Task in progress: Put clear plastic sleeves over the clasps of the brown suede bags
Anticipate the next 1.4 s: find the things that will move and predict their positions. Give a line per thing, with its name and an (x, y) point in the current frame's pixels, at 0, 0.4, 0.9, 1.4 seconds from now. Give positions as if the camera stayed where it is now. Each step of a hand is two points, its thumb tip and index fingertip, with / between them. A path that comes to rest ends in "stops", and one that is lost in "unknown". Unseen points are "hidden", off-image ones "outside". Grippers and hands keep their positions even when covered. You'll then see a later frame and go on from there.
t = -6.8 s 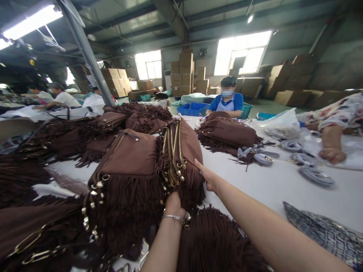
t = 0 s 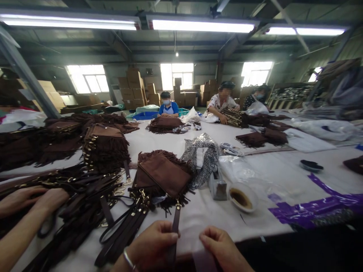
brown wrist strap with gold clasp: (175, 227) (185, 228) (176, 223) (179, 213)
clear plastic sleeve: (202, 255) (200, 246) (198, 249) (195, 249)
left hand: (181, 239)/(181, 238) (193, 232)/(196, 230) (180, 218)/(181, 224) (181, 211)/(181, 215)
right hand: (199, 236)/(204, 243) (198, 225)/(198, 233) (192, 226)/(199, 236) (192, 230)/(194, 242)

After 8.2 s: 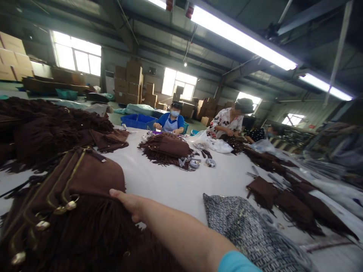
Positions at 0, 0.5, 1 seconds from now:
stack of brown fringed suede bags: (74, 215) (159, 199) (250, 176)
right hand: (114, 194)/(99, 215) (176, 182)/(174, 192) (261, 160)/(259, 168)

